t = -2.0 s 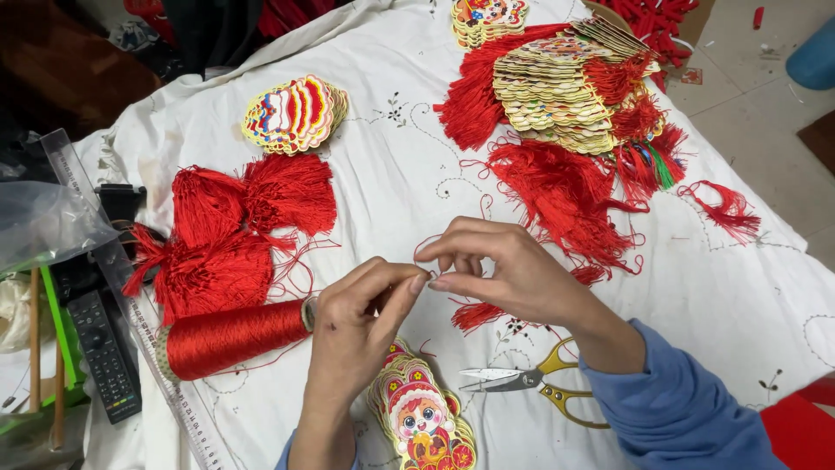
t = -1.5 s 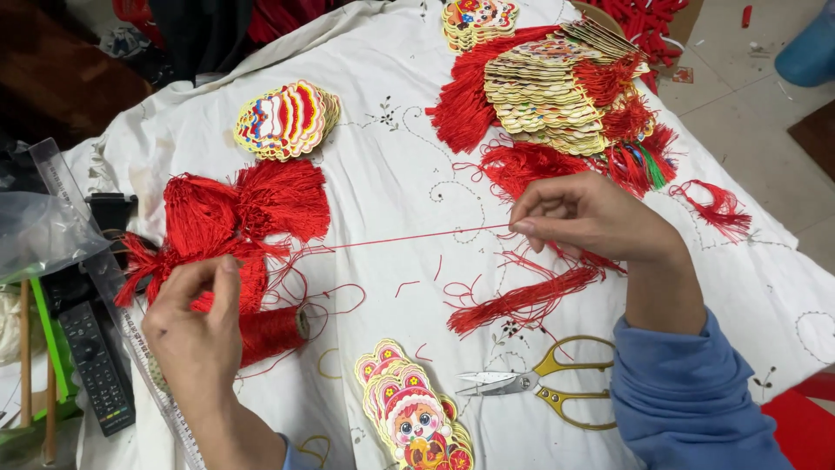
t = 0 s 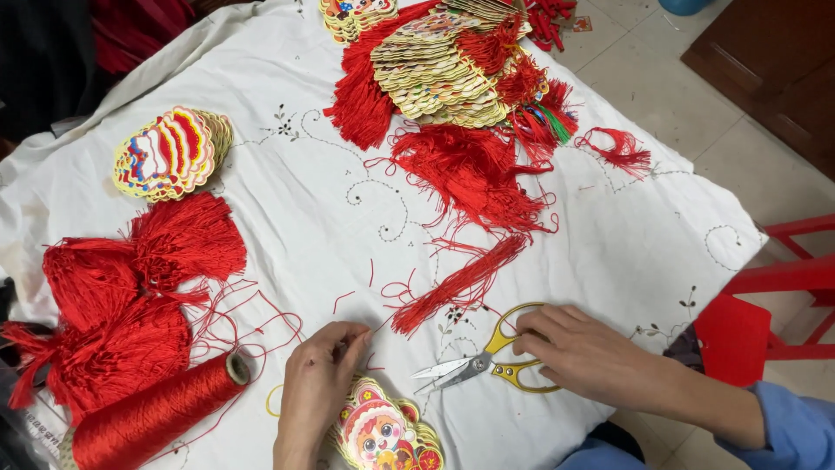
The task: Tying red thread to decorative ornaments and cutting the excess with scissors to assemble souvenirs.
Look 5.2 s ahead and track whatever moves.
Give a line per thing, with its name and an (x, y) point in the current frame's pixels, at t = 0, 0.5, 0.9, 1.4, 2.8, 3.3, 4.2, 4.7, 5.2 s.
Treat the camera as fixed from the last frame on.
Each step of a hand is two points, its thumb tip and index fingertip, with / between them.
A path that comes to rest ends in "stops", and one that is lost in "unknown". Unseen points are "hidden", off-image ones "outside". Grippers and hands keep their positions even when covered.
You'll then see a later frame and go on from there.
gold-handled scissors: (489, 362) (535, 362) (472, 367) (466, 332) (483, 377) (482, 319) (536, 209) (479, 386) (469, 337)
red thread strand: (381, 325) (379, 332) (387, 323) (398, 332) (389, 325) (408, 336) (438, 291) (391, 330) (409, 340)
left hand: (365, 338)/(367, 340) (366, 341)/(364, 344) (377, 332)/(380, 337) (392, 337)/(394, 348) (382, 335)/(383, 342) (398, 345)/(403, 349) (375, 339)/(375, 344) (382, 336)/(383, 350) (401, 348)/(403, 355)
right hand: (543, 365)/(521, 351) (554, 413)/(519, 359) (494, 359)/(448, 392) (450, 365)/(448, 330) (502, 372)/(461, 401) (465, 353)/(461, 320) (529, 240)/(535, 204) (496, 390)/(450, 401) (449, 373)/(444, 335)

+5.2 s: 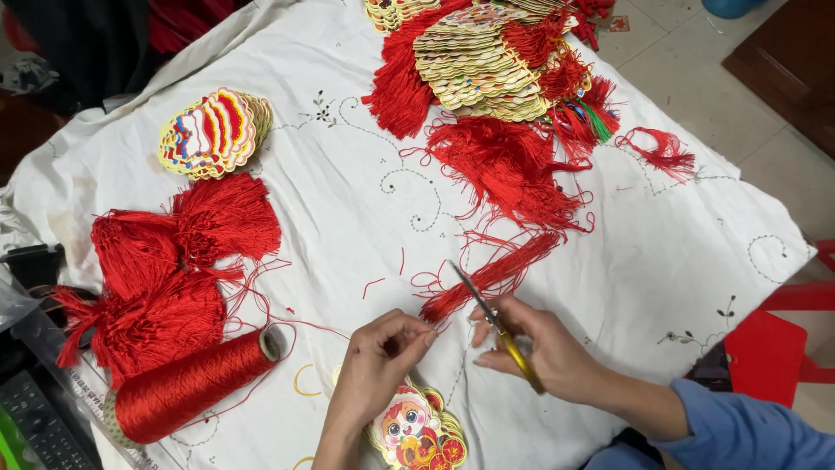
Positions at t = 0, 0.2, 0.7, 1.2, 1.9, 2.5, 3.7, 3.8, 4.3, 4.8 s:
gold-handled scissors: (500, 330) (474, 327) (565, 216) (547, 352) (516, 319) (552, 233) (516, 333) (513, 322) (517, 252) (599, 247)
red thread strand: (440, 329) (449, 336) (477, 280) (425, 314) (446, 323) (466, 284) (440, 323) (448, 324) (458, 294) (425, 313)
left hand: (432, 336)/(434, 344) (443, 343)/(430, 355) (412, 325)/(414, 328) (414, 323)/(415, 332) (439, 332)/(443, 338) (410, 318)/(413, 316) (434, 328)/(438, 333) (441, 333)/(445, 337) (418, 324)/(422, 323) (412, 323)/(413, 328)
right hand: (478, 364)/(475, 326) (466, 342)/(464, 312) (556, 240)/(564, 215) (574, 367)/(519, 358) (495, 359)/(491, 325) (535, 254)/(543, 229) (505, 364)/(494, 345) (488, 353)/(487, 316) (509, 274)/(512, 245) (586, 285)/(567, 239)

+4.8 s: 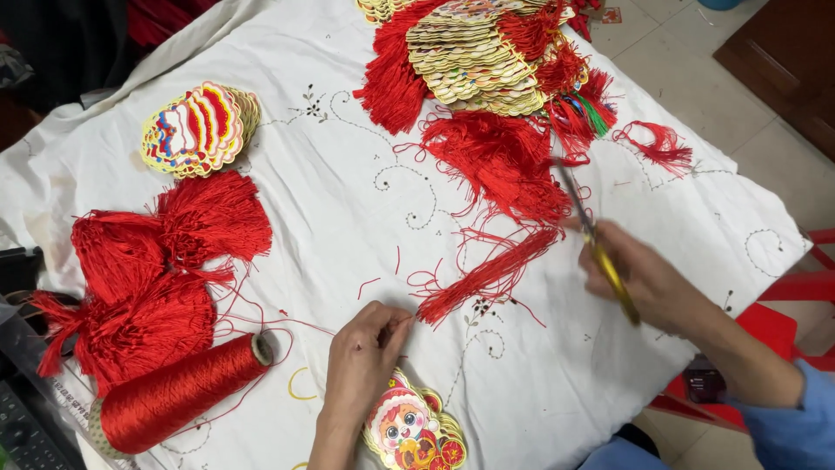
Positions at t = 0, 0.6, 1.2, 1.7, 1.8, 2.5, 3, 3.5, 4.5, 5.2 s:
gold-handled scissors: (595, 244) (491, 363) (471, 332) (567, 216) (569, 211) (512, 362) (521, 369) (511, 328) (558, 217) (519, 379)
red thread strand: (420, 313) (430, 318) (438, 327) (479, 279) (480, 278) (428, 315) (423, 310) (438, 319) (477, 283) (432, 321)
left hand: (407, 323)/(407, 329) (427, 325)/(424, 330) (437, 338)/(445, 339) (415, 321)/(415, 322) (413, 321)/(414, 321) (422, 321)/(422, 322) (417, 316)/(418, 323) (435, 328)/(442, 328) (417, 325)/(419, 328) (426, 325)/(426, 330)
right hand: (582, 283)/(563, 236) (493, 371)/(475, 395) (458, 335)/(459, 312) (556, 234)/(564, 209) (559, 229)/(569, 206) (520, 382)/(487, 377) (542, 373)/(495, 386) (508, 356)/(490, 340) (553, 239)/(560, 212) (545, 393)/(498, 399)

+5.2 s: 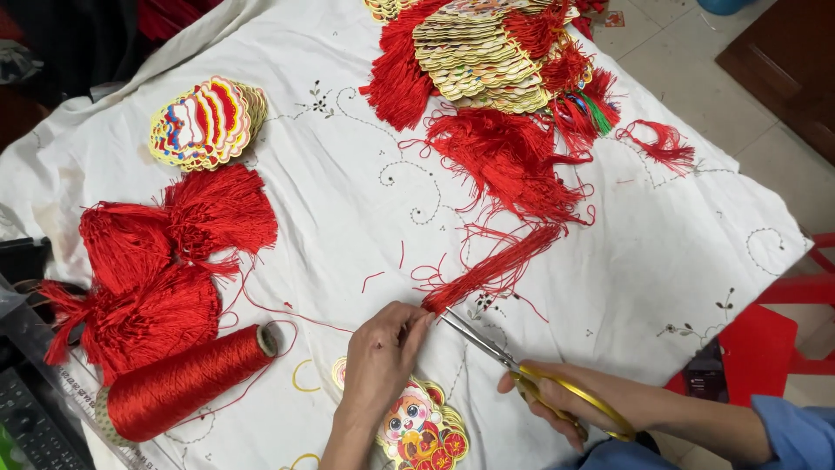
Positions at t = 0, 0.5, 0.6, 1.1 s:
gold-handled scissors: (521, 371) (512, 328) (510, 313) (477, 294)
red thread strand: (434, 313) (436, 312) (438, 314) (451, 306)
left hand: (429, 318)/(428, 323) (429, 314)/(440, 327) (430, 313)/(443, 329) (437, 318)/(448, 328)
right hand: (546, 384)/(499, 392) (506, 364)/(496, 337) (487, 344)/(486, 307) (464, 308)/(472, 279)

